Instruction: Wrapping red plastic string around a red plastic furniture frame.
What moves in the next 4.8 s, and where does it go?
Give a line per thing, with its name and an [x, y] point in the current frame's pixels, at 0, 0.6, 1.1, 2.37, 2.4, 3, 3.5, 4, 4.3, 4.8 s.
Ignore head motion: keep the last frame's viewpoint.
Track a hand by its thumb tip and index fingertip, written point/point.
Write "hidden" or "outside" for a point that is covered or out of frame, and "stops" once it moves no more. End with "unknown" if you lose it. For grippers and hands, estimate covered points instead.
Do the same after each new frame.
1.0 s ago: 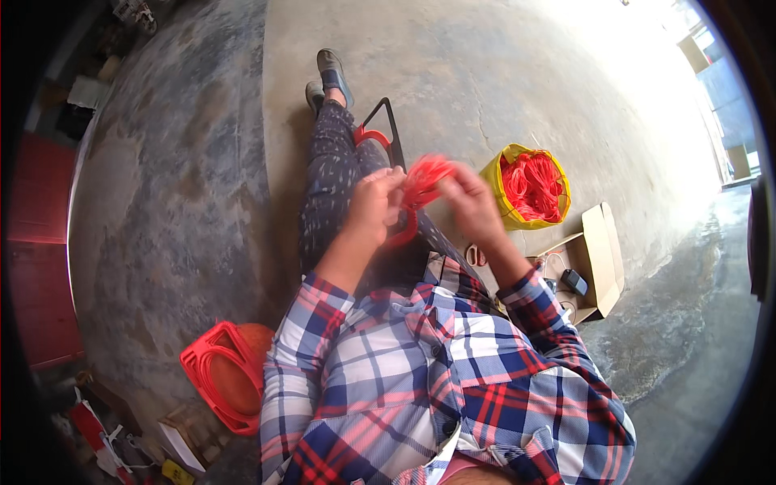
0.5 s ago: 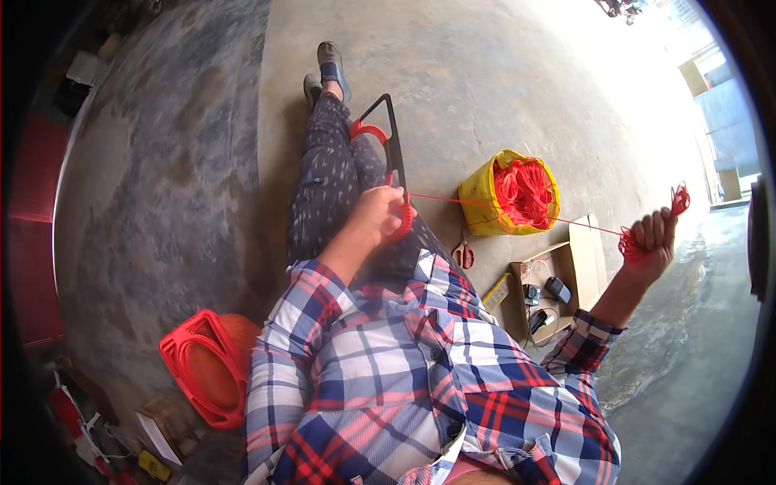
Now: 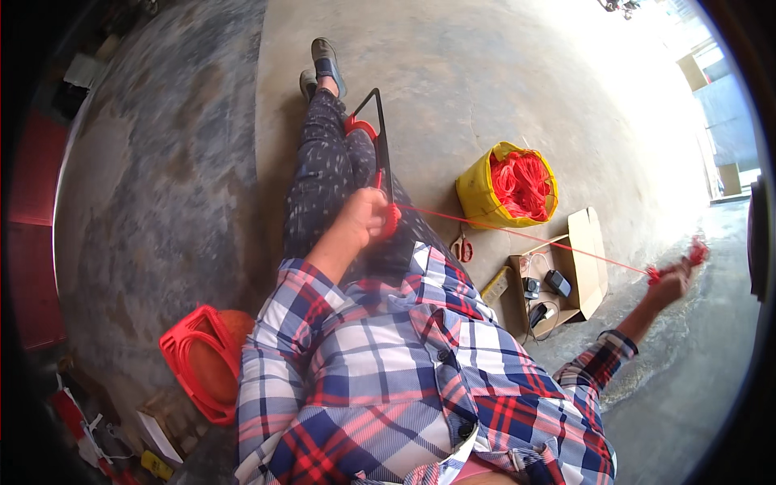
bundle of red plastic string: [677, 266] [402, 198] [406, 188] [477, 199] [487, 205] [387, 201] [621, 188] [471, 184] [503, 196] [359, 175]
black and red furniture frame: [382, 160] [390, 141] [389, 159] [391, 151] [391, 152] [389, 156] [388, 163] stops
left hand: [381, 200]/[382, 196] [405, 199]/[415, 186] [386, 193]/[383, 176] [409, 201]/[404, 175] [417, 204]/[415, 175] [378, 173]/[383, 185] [396, 186]/[394, 194] [392, 189]/[404, 198] [395, 199]/[399, 201] [370, 163]/[371, 146]
right hand: [686, 259]/[679, 257] [425, 215]/[406, 233] [411, 200]/[409, 186] [494, 227]/[463, 220] [515, 225]/[472, 218] [416, 201]/[411, 175] [631, 180]/[614, 162] [462, 193]/[462, 200] [493, 200]/[486, 203] [456, 171]/[437, 180]

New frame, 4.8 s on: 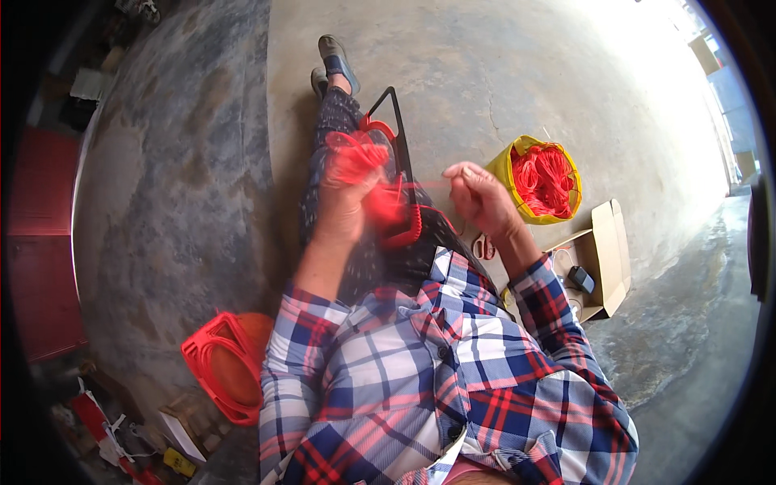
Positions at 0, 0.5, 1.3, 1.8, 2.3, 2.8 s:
bundle of red plastic string: [367, 179] [457, 183] [451, 193] [476, 224] [408, 195] [596, 153]
black and red furniture frame: [403, 164] [403, 163] [406, 161] [401, 154] [401, 158] [411, 146]
left hand: [377, 166]/[378, 149] [397, 186]/[388, 169] [415, 203]/[420, 179] [418, 180]/[411, 174] [392, 174]/[397, 187] [416, 176]/[417, 186]
right hand: [469, 170]/[450, 180] [474, 182]/[465, 171] [448, 194]/[448, 187] [495, 209]/[486, 196] [425, 202]/[420, 179] [599, 161]/[593, 187]

